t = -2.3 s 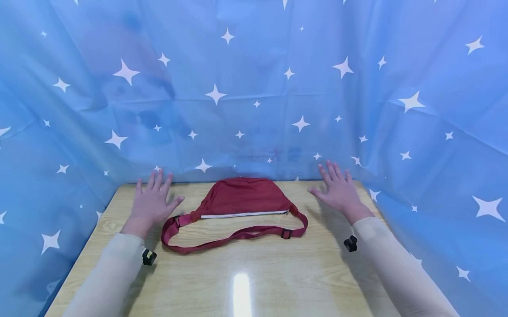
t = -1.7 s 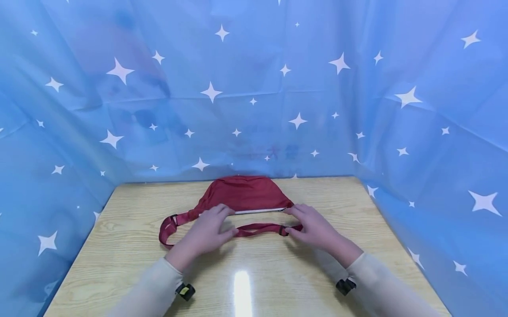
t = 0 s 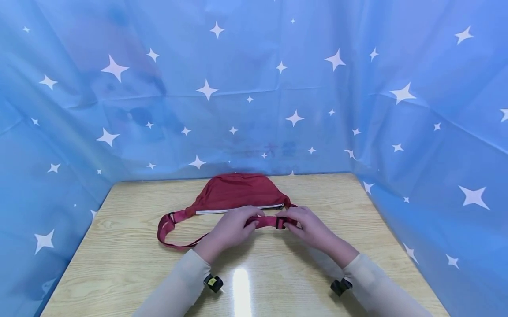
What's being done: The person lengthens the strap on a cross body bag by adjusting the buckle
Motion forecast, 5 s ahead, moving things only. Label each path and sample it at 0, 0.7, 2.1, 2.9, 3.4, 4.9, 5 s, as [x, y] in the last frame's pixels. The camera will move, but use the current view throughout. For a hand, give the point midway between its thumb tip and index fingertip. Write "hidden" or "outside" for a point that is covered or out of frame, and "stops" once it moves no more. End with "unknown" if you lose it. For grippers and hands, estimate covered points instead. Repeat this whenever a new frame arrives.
right hand: [287, 221] [282, 220] [279, 221] stops

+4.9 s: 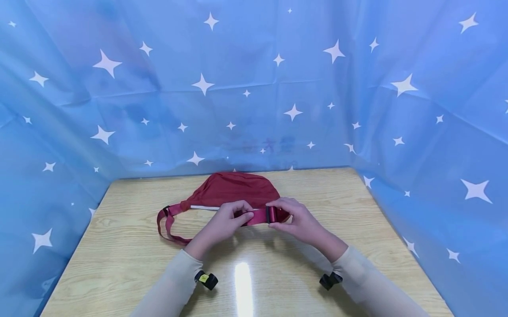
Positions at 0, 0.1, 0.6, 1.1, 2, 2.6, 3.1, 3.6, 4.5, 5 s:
right hand: [274, 216] [274, 216] [273, 218] [274, 219] [272, 218] [270, 220] [271, 221] [266, 217] [265, 215] [268, 207]

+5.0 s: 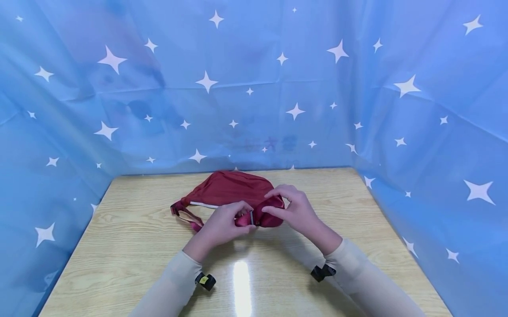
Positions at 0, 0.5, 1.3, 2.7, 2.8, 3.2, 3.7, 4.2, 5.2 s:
left hand: [260, 221] [258, 220] [257, 219] [250, 219] stops
right hand: [270, 205] [270, 202] [291, 219] [300, 217] [297, 216] [277, 220] [293, 213] [279, 216] [270, 211]

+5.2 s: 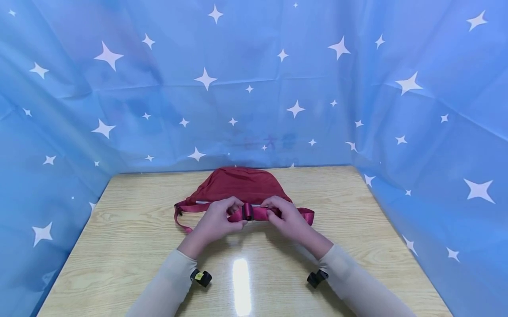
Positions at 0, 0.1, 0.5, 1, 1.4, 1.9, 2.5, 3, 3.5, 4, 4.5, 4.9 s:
right hand: [270, 210] [272, 210] [283, 208] [265, 216] [260, 217] [264, 217] [261, 220] [266, 217] [265, 218] [262, 218] [263, 218] [257, 220]

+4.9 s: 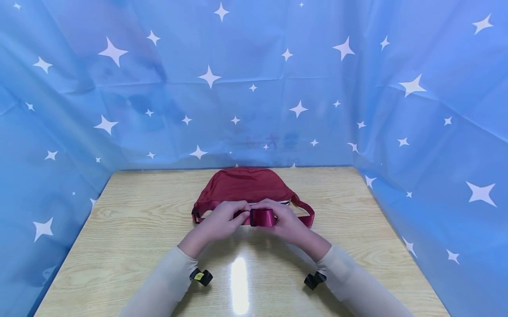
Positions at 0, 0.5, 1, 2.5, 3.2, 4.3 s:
right hand: [259, 219] [263, 217] [262, 219] [260, 216] [259, 207] [259, 214]

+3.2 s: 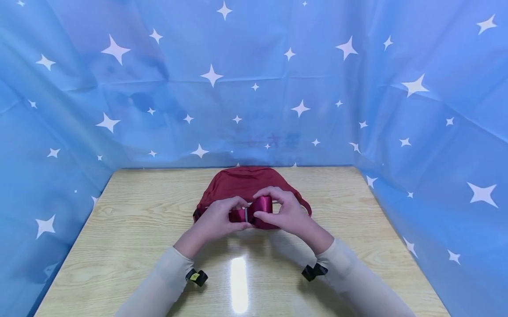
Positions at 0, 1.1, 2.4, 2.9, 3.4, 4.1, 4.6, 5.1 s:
left hand: [256, 218] [249, 219] [241, 219] [240, 221] [238, 221] stops
right hand: [261, 207] [261, 213] [282, 200] [287, 213] [287, 216] [302, 212] [275, 219] [286, 217]

